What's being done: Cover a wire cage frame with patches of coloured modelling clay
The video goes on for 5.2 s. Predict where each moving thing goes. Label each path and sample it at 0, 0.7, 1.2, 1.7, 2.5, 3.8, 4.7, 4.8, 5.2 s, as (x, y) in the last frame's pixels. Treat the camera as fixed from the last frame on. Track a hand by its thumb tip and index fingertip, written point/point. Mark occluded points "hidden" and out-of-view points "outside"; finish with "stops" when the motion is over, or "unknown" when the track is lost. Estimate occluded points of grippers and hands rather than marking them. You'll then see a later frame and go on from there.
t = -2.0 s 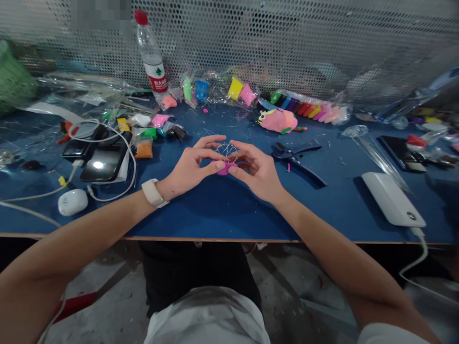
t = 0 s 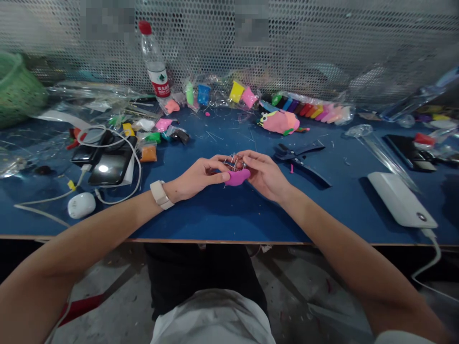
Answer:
left hand: (234, 178)/(231, 180) (233, 169)/(229, 181) (235, 174)/(228, 181) (232, 183)/(223, 183) (234, 178)/(230, 181) (234, 187)/(227, 183) stops
right hand: (240, 155)/(235, 158) (241, 153)/(235, 157) (240, 153)/(234, 158) (239, 155)/(234, 161) (235, 158)/(232, 162) (235, 159)/(233, 162) (230, 168)/(231, 161) stops

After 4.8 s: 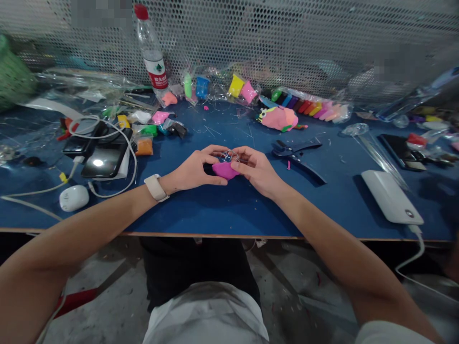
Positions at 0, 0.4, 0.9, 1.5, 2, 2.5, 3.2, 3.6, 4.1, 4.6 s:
wire cage with magenta clay patch: (226, 166) (226, 167) (227, 164) (227, 164) (226, 161) (226, 161) (226, 162) (225, 149) (229, 149) (232, 158)
left hand: (230, 186)/(224, 176) (230, 184)/(225, 178) (225, 161)/(222, 170) (223, 161)/(220, 171) (217, 151)/(222, 164) (219, 150)/(223, 161) (218, 150)/(223, 162) (206, 131)/(222, 146) (207, 134)/(228, 144) (209, 136)/(229, 156)
right hand: (229, 162)/(230, 155) (229, 163)/(229, 156) (236, 163)/(229, 151) (235, 166)/(231, 151) (238, 166)/(231, 147) (235, 168)/(233, 146) (235, 169)/(236, 148) (239, 153)/(239, 147) (236, 154)/(236, 147) (242, 144)/(237, 150)

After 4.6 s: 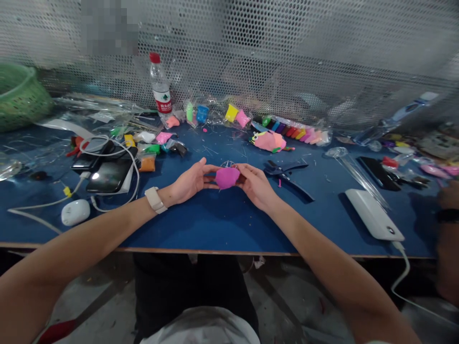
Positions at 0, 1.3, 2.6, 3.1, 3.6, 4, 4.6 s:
wire cage with magenta clay patch: (227, 176) (224, 190) stops
small clear bag of dark clay: (179, 148) (197, 143) (204, 162) (204, 164) stops
left hand: (208, 157)/(225, 174) (187, 146)/(188, 139) (210, 165)/(206, 162) (206, 168)/(205, 160) (207, 170)/(204, 160) stops
right hand: (237, 164)/(232, 169) (232, 168)/(230, 167) (201, 159)/(208, 165) (209, 164)/(213, 168) (209, 168)/(213, 169) (209, 168)/(213, 170) (204, 164)/(210, 174)

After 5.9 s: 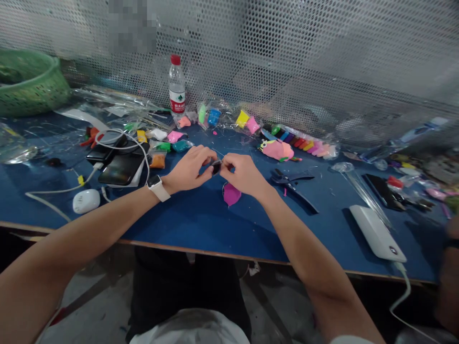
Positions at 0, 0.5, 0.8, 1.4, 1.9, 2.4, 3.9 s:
small clear bag of dark clay: (216, 167) (216, 167) (215, 173) (219, 178) (219, 182) (222, 183) (199, 147)
left hand: (212, 166)/(214, 163) (221, 178)/(221, 160) (221, 184)/(222, 166) (223, 189)/(223, 171) (223, 195)/(224, 177) (227, 192)/(226, 183) (200, 153)/(198, 149)
right hand: (222, 169)/(229, 173) (230, 167)/(232, 166) (229, 185)/(220, 174) (228, 189)/(222, 179) (225, 199)/(216, 186) (224, 195)/(223, 193) (264, 155)/(264, 168)

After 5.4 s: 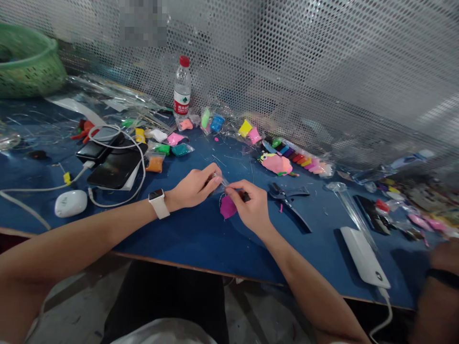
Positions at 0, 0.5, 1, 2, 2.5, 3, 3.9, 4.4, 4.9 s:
wire cage with magenta clay patch: (228, 206) (228, 206) (228, 206) (228, 206) (228, 206) (228, 206) (221, 199) (224, 187) (224, 189)
small clear bag of dark clay: (218, 181) (226, 188) (228, 194) (229, 193) (230, 187) (205, 158) stops
lump of dark clay: (244, 196) (249, 195) (244, 200) (246, 198) (253, 198) (250, 182) (258, 195) hidden hidden
left hand: (222, 176)/(218, 186) (223, 183)/(224, 184) (225, 190)/(224, 194) (227, 194)/(219, 195) (226, 187)/(212, 191) (209, 170)/(207, 174) (218, 207)/(229, 179) (217, 193)/(225, 166) (213, 198)/(219, 172)
right hand: (225, 187)/(224, 192) (236, 184)/(234, 187) (233, 190)/(226, 191) (233, 191)/(230, 191) (235, 190)/(237, 181) (242, 183)/(242, 172) (246, 182)/(259, 204) (249, 177)/(243, 176) (251, 176)/(243, 193)

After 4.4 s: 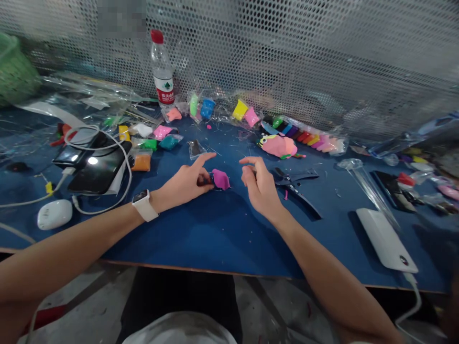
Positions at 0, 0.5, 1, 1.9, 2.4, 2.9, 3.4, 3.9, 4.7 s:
wire cage with magenta clay patch: (219, 180) (219, 182) (220, 179) (216, 166) (213, 167) (213, 167) (210, 171) (209, 175) (209, 175)
lump of dark clay: hidden hidden hidden (255, 175) (245, 174) (251, 178) (253, 174) (235, 184) (227, 188)
left hand: (212, 186)/(217, 156) (209, 192)/(213, 163) (210, 187)/(216, 162) (221, 177)/(216, 179) (224, 179)/(218, 177) (223, 180)/(216, 175) (208, 181)/(206, 157) (219, 184)/(221, 178) (222, 188)/(223, 188)
right hand: (243, 165)/(238, 165) (245, 164)/(239, 184) (222, 191)/(223, 175) (239, 176)/(241, 170) (239, 172)/(233, 179) (247, 162)/(246, 179) (254, 158)/(247, 172) (235, 183)/(225, 168) (218, 191)/(223, 185)

